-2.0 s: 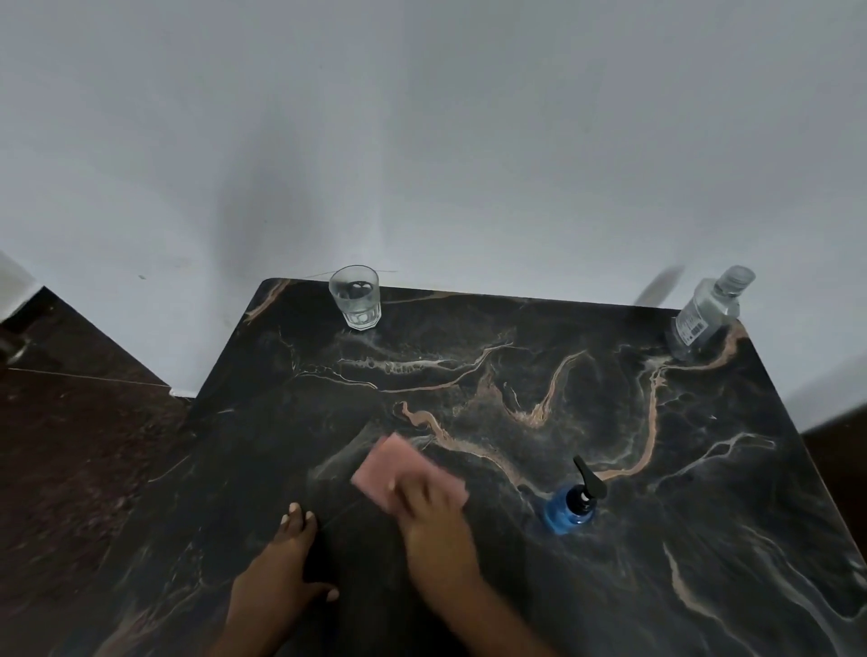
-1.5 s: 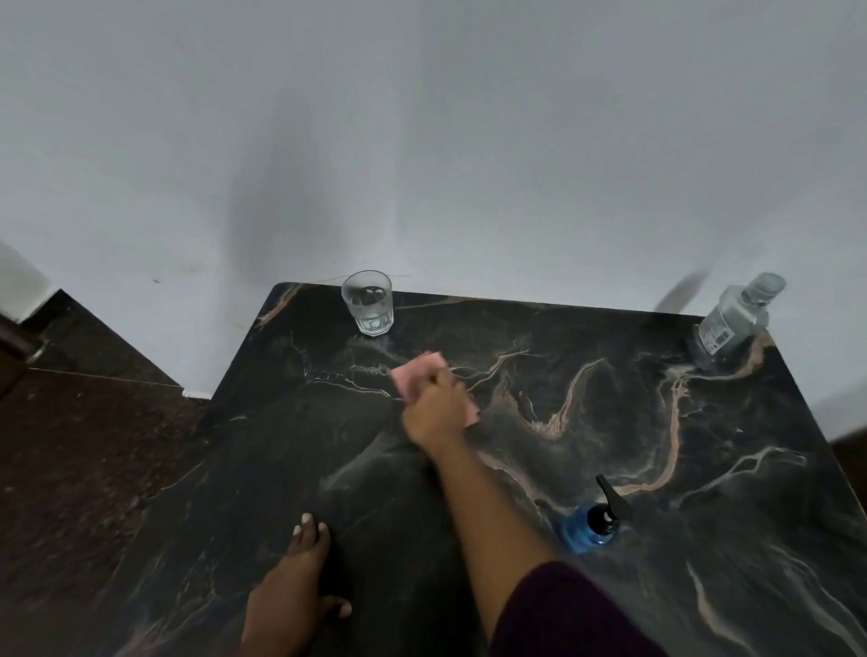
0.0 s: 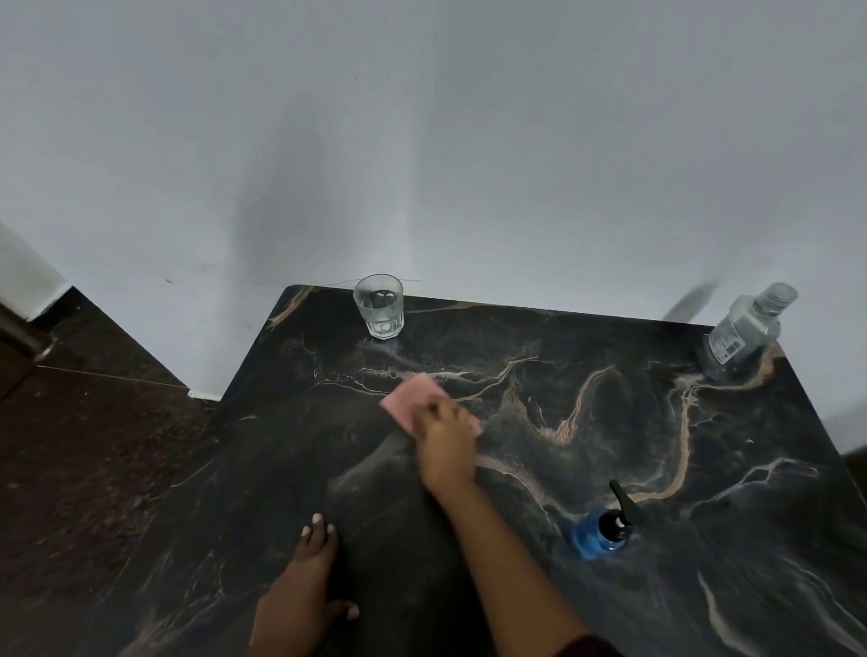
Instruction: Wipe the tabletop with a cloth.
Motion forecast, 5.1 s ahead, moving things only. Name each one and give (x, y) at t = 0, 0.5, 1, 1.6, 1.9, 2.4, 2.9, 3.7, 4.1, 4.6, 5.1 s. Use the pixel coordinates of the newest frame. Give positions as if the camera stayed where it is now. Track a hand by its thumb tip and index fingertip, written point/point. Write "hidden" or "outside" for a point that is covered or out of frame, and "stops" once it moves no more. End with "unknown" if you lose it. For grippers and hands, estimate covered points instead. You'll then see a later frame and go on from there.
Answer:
folded pink cloth: (429, 412) (442, 400) (304, 570) (488, 405) (458, 434) (417, 541) (441, 411) (438, 524) (484, 447) (508, 431) outside
left hand: (363, 588)/(333, 499) (322, 599)/(301, 540) (269, 572)/(274, 522) (372, 606)/(348, 523) (361, 602)/(346, 519) (356, 609)/(335, 520) (356, 606)/(337, 518) (355, 603)/(339, 523) (355, 599)/(336, 520) (355, 602)/(341, 521) (359, 604)/(348, 527)
right hand: (427, 427)/(416, 402) (426, 427)/(430, 388) (289, 614)/(275, 586) (461, 431)/(471, 398) (458, 467)/(440, 428) (415, 613)/(395, 601) (445, 437)/(426, 402) (416, 634)/(433, 558) (485, 466)/(496, 431) (516, 446)/(518, 409) (545, 627)/(521, 626)

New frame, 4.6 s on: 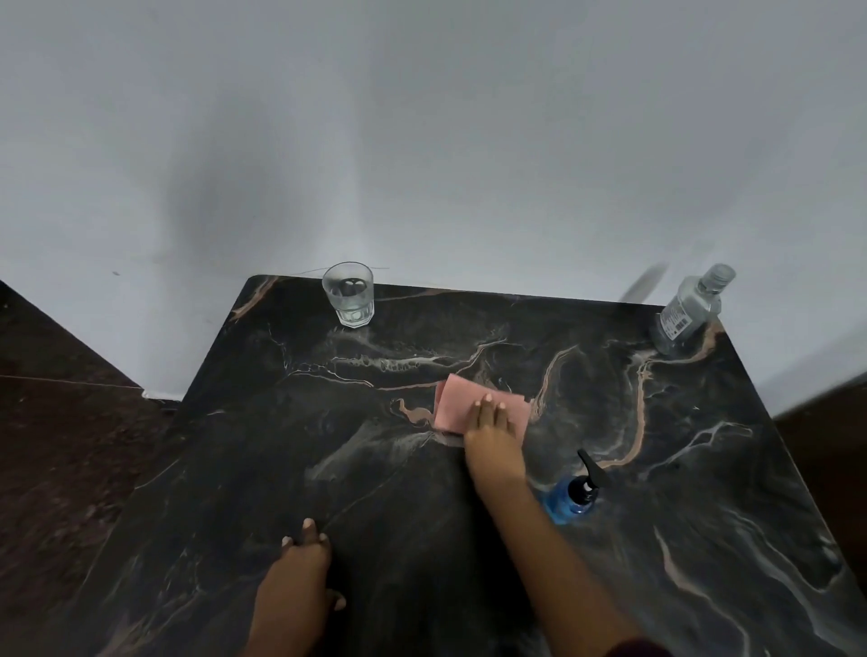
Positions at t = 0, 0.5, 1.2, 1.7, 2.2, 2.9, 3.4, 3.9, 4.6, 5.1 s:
folded pink cloth: (481, 412) (451, 637) (444, 358) (268, 440) (398, 477) (313, 401) (269, 459) (338, 527) (268, 430) (381, 416)
left hand: (338, 586)/(320, 509) (342, 587)/(327, 515) (336, 584)/(321, 514) (330, 516)/(314, 507) (334, 584)/(323, 512) (353, 556)/(316, 517) (307, 565)/(303, 544) (322, 549)/(306, 494) (251, 463)/(241, 423) (365, 436)/(366, 401)
right hand: (488, 425)/(489, 391) (521, 589)/(500, 591) (445, 383)/(446, 345) (282, 443)/(268, 419) (418, 503)/(388, 483) (316, 413)/(296, 392) (284, 474)/(254, 451) (353, 583)/(342, 580) (279, 440)/(261, 416) (393, 428)/(376, 400)

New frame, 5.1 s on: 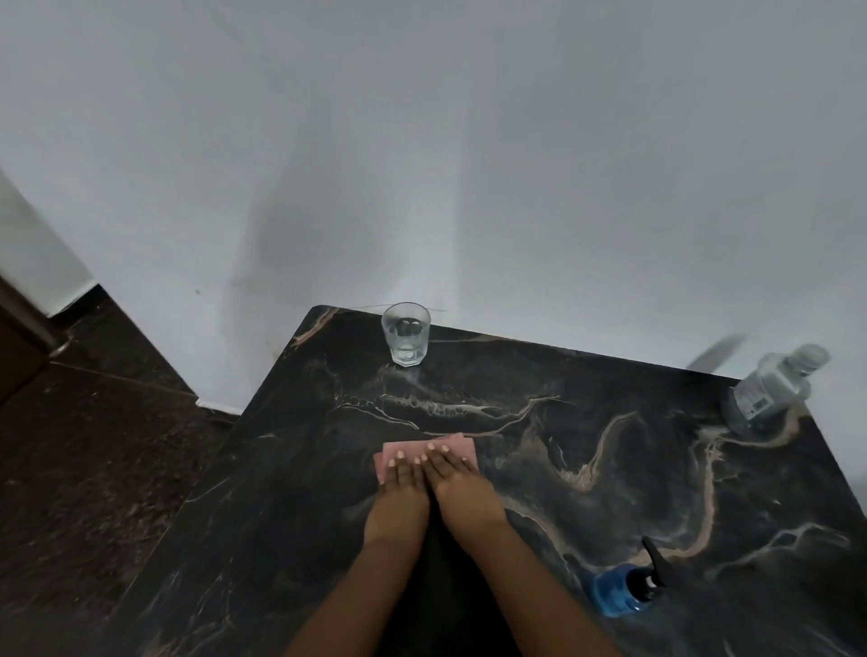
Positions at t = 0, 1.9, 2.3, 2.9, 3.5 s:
folded pink cloth: (425, 462) hidden (446, 545) stops
blue pump bottle: (626, 588) (626, 588) (626, 588) (629, 589) (705, 431)

